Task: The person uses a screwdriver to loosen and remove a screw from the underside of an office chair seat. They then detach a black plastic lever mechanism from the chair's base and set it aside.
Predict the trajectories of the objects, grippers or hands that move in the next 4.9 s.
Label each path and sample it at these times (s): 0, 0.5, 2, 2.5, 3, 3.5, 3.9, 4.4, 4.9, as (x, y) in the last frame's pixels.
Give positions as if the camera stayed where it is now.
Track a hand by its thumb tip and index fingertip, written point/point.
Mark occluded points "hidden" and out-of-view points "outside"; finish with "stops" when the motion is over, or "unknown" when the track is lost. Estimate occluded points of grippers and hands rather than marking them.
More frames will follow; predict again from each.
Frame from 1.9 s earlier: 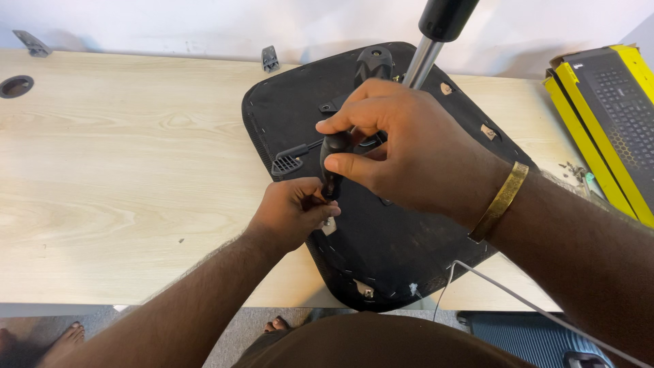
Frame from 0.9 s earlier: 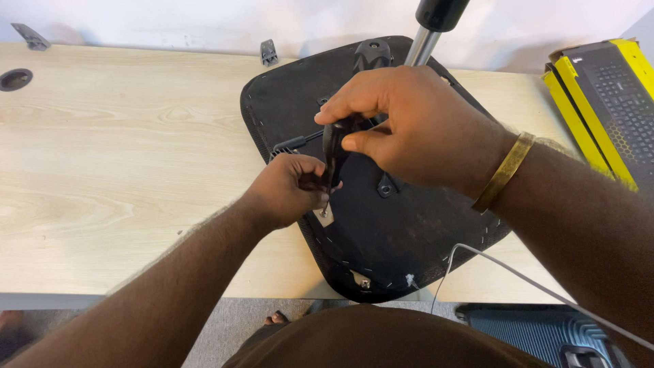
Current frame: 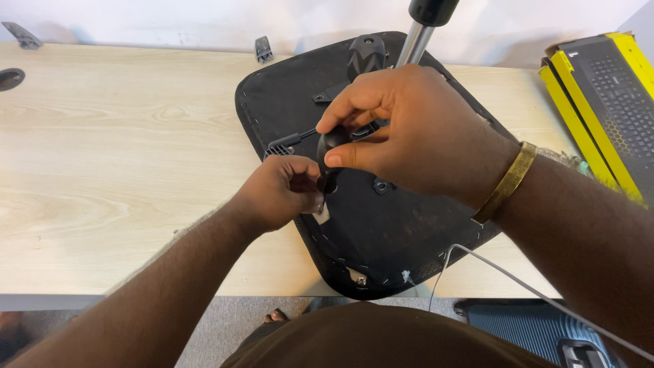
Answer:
black-handled screwdriver: (329, 167) (329, 166) (331, 169) (335, 172) (340, 176) (338, 177) (340, 173) (340, 166) (340, 167)
left hand: (320, 200)/(325, 192) (324, 199)/(327, 192) (326, 196)/(326, 188) (328, 202)/(328, 190) (331, 204)/(327, 191) (326, 203)/(324, 193) (326, 201)/(326, 192) (328, 200)/(329, 191) (303, 177)/(315, 161)
right hand: (333, 161)/(328, 130) (336, 157)/(331, 124) (347, 154)/(335, 138) (346, 168)/(345, 141) (361, 174)/(359, 159) (356, 180)/(356, 161) (360, 174)/(355, 161) (357, 162)/(350, 137) (363, 161)/(356, 138)

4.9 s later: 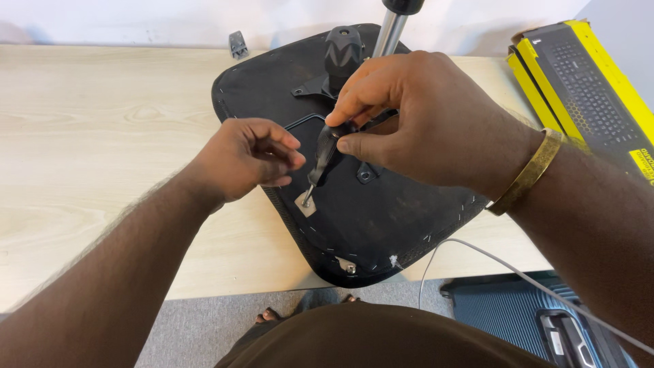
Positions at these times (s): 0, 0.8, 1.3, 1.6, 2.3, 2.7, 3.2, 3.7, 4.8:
left hand: (288, 170)/(300, 153) (314, 190)/(327, 177) (314, 188)/(316, 181) (315, 186)/(314, 179) (317, 187)/(309, 176) (318, 190)/(309, 177) (319, 191)/(310, 180) (318, 192)/(302, 182) (315, 189)/(316, 182)
right hand: (348, 150)/(340, 126) (339, 146)/(338, 119) (326, 137)/(330, 112) (331, 135)/(336, 106) (332, 139)/(333, 110) (339, 136)/(322, 106) (326, 143)/(325, 111) (323, 146)/(317, 112) (323, 132)/(322, 98)

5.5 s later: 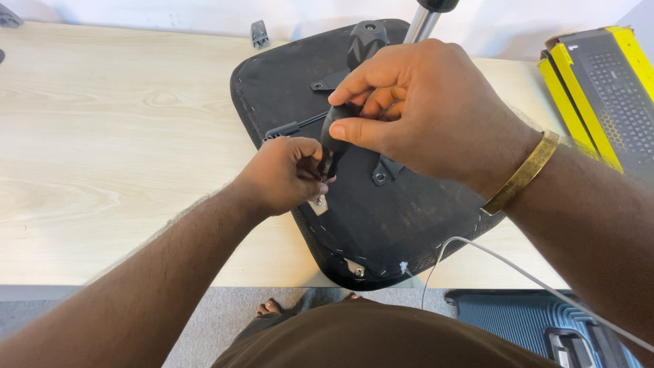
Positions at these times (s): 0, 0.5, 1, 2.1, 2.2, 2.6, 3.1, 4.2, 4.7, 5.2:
left hand: (324, 188)/(325, 179) (315, 185)/(330, 171) (328, 182)/(319, 166) (335, 174)/(334, 155) (332, 172)/(337, 153) (334, 173)/(334, 148) (338, 175)/(337, 147) (333, 176)/(335, 149) (331, 178)/(333, 152) (329, 175)/(330, 151)
right hand: (340, 133)/(340, 101) (348, 128)/(343, 102) (342, 129)/(336, 107) (349, 138)/(346, 109) (350, 136)/(343, 106) (352, 135)/(346, 105) (347, 137)/(345, 109) (352, 139)/(348, 105) stops

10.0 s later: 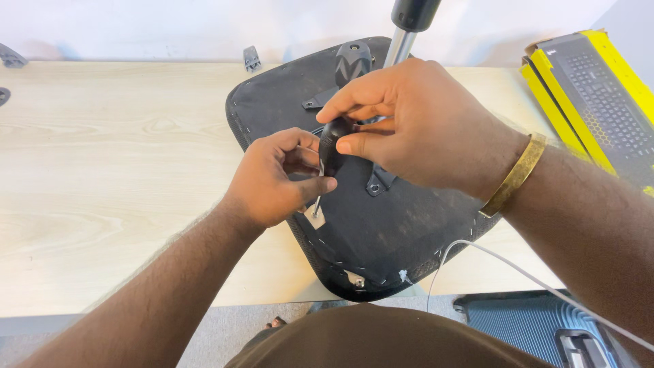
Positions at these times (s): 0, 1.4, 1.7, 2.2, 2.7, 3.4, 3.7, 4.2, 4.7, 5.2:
left hand: (334, 187)/(325, 162) (335, 188)/(322, 166) (325, 177)/(328, 153) (333, 185)/(329, 157) (336, 185)/(330, 158) (325, 181)/(323, 158) (332, 186)/(322, 164) (334, 190)/(320, 165) (330, 188)/(315, 166) (328, 186)/(315, 165)
right hand: (345, 149)/(328, 120) (341, 148)/(336, 121) (353, 141)/(336, 122) (347, 153)/(333, 129) (347, 147)/(335, 126) (349, 146)/(329, 122) (348, 150)/(337, 123) (343, 156)/(333, 137) (339, 153)/(333, 131) (343, 148)/(330, 115)

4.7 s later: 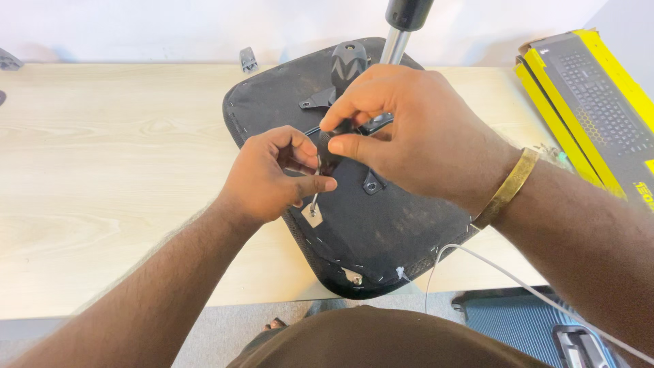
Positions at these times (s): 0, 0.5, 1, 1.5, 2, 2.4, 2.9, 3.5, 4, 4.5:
right hand: (338, 152)/(332, 130) (341, 147)/(328, 114) (344, 145)/(329, 122) (332, 152)/(342, 129) (340, 146)/(338, 121) (343, 147)/(343, 121) (343, 146)/(346, 111) (343, 146)/(345, 114) (348, 146)/(342, 112) (341, 146)/(336, 119)

